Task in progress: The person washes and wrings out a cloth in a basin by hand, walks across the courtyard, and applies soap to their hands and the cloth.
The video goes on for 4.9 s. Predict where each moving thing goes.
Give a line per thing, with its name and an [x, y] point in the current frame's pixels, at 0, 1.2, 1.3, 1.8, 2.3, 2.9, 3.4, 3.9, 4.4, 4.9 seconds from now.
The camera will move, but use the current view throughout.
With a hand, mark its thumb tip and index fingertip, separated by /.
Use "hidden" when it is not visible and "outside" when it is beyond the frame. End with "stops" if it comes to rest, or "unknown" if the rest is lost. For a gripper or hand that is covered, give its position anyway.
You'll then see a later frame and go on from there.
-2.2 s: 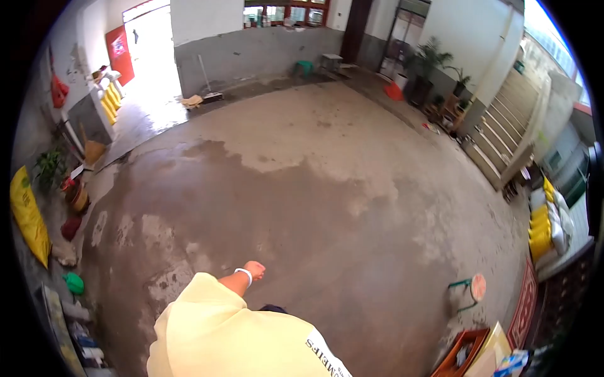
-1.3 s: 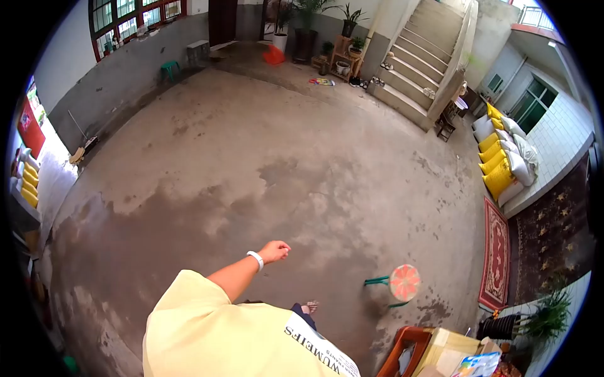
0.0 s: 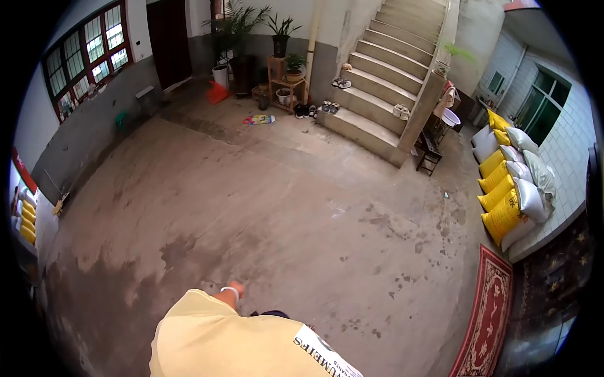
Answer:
stained light green cloth: hidden hidden [475, 235] [477, 217] [482, 198] [488, 151] [480, 141] [479, 108] stops
left hand: [242, 286]/[242, 290] [391, 193]/[391, 195] [395, 189]/[396, 189] [425, 154]/[425, 155] [444, 138]/[443, 139] [455, 130]/[455, 131] [462, 121]/[461, 122] [466, 115]/[465, 117] [476, 109]/[476, 110] [475, 109]/[476, 112]
right hand: [368, 365]/[365, 365] [473, 240]/[468, 244] [479, 231]/[475, 235] [482, 220]/[480, 220] [485, 198]/[484, 198] [493, 152]/[493, 154] [483, 142]/[482, 143] [481, 110]/[481, 108] [484, 108]/[483, 107] [480, 100]/[480, 100]

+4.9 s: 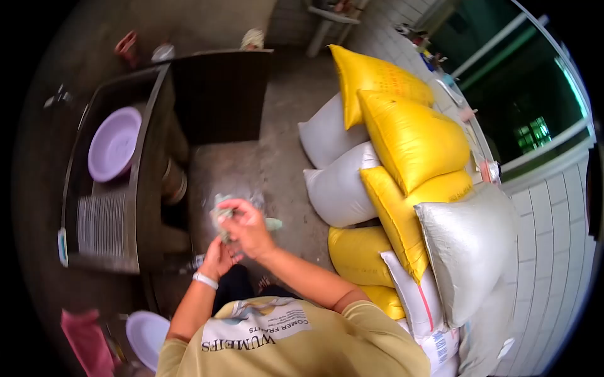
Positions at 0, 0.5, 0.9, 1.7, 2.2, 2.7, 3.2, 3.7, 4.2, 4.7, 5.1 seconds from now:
stained light green cloth: [225, 217] [171, 113] [188, 71] [148, 70] [133, 72] [132, 78] [131, 76] [129, 78] [127, 81] stops
left hand: [226, 230]/[238, 228] [169, 113]/[183, 109] [173, 85]/[185, 82] [140, 69]/[150, 63] [122, 73]/[129, 69] [120, 80]/[126, 78] [119, 79]/[125, 77] unknown
right hand: [215, 223]/[216, 208] [173, 89]/[173, 83] [176, 35]/[173, 32] [158, 56]/[155, 56] [172, 35]/[170, 37] [160, 65]/[158, 66] [158, 67]/[157, 70] [157, 65]/[156, 67] [160, 66]/[160, 68] [157, 70]/[156, 73] [163, 63]/[163, 64]

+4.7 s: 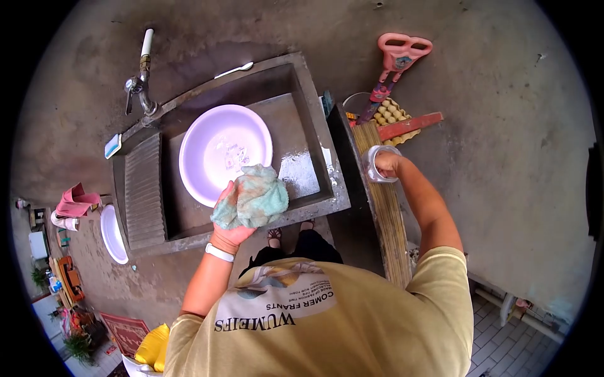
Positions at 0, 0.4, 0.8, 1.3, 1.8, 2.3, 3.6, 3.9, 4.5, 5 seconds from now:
stained light green cloth: [252, 198] [250, 195] [249, 193] [280, 175] [325, 165] [320, 161] [311, 178] [311, 176] [297, 174] [296, 172]
right hand: [367, 163]/[362, 162] [379, 171]/[380, 167] [373, 170]/[378, 167] [387, 166]/[387, 162] [334, 152]/[333, 146] [325, 143]/[344, 122] [380, 159]/[385, 158] [377, 157]/[383, 157] [328, 149]/[334, 150] [360, 130]/[358, 132]

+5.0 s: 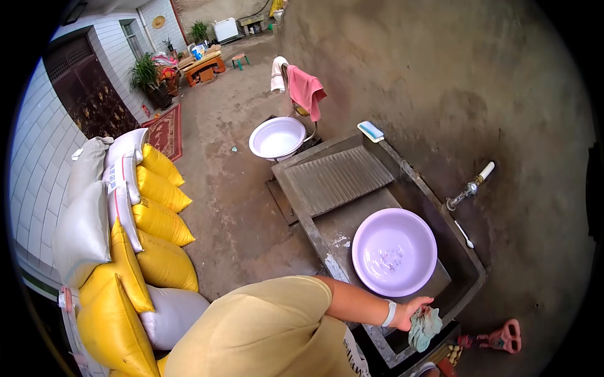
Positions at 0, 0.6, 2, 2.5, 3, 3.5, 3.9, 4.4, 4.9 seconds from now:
stained light green cloth: [425, 327] [428, 342] [431, 344] [416, 347] [410, 346] [401, 338] [308, 276] [162, 183] [172, 122]
left hand: [434, 298]/[435, 310] [444, 331]/[445, 338] [444, 338]/[441, 349] [432, 337]/[428, 347] [427, 336]/[424, 345] [418, 323]/[416, 334] [319, 252]/[322, 264] [165, 178]/[169, 177] [167, 117]/[170, 114]
right hand: [445, 345]/[440, 344] [440, 342]/[443, 340] [434, 352]/[443, 345] [423, 369]/[425, 369] [426, 363]/[422, 362] [430, 374]/[430, 371] [318, 266]/[316, 263] [158, 192]/[154, 187] [175, 118]/[176, 117]

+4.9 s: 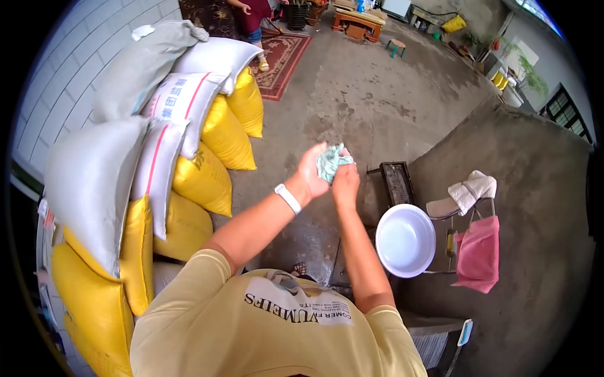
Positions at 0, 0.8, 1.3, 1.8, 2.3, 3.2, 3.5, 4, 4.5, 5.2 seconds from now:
stained light green cloth: [331, 162] [379, 63] [405, 50] [418, 47] [431, 44] [427, 29] [432, 30] [435, 27] [431, 23] [431, 21]
left hand: [328, 143]/[340, 146] [376, 57]/[383, 61] [404, 49]/[411, 50] [417, 44]/[421, 45] [431, 42]/[434, 43] [427, 28]/[429, 29] [429, 29]/[432, 30] [433, 26]/[434, 27] [430, 22]/[432, 23] [430, 20]/[431, 20]
right hand: [342, 161]/[341, 152] [387, 52]/[385, 50] [423, 50]/[412, 46] [419, 41]/[419, 41] [432, 41]/[431, 40] [426, 25]/[427, 25] [431, 27]/[431, 27] [434, 25]/[434, 25] [429, 20]/[430, 20] [431, 20]/[431, 20]

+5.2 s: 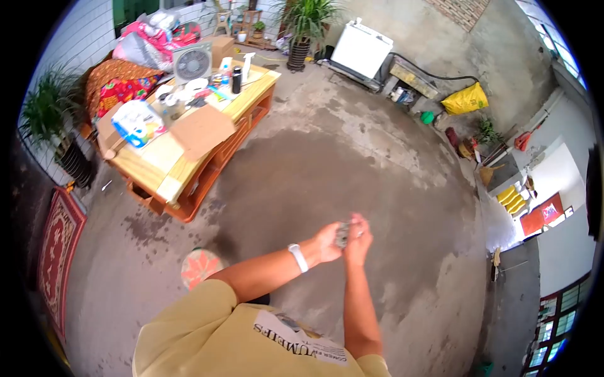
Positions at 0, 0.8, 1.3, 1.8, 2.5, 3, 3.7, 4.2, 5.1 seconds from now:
stained light green cloth: [343, 235] [375, 113] [379, 94] [388, 82] [402, 73] hidden hidden [436, 77] [425, 65]
left hand: [343, 218]/[350, 222] [369, 106]/[376, 107] [378, 90]/[382, 89] [387, 80]/[390, 80] [401, 69]/[403, 70] [411, 69]/[412, 69] [430, 70]/[433, 72] [436, 77]/[438, 78] [424, 64]/[426, 65]
right hand: [350, 221]/[352, 217] [382, 102]/[377, 102] [398, 91]/[394, 90] [400, 80]/[400, 79] [405, 72]/[403, 71] [410, 61]/[409, 60] [431, 69]/[431, 69] [438, 74]/[437, 75] [425, 63]/[426, 64]

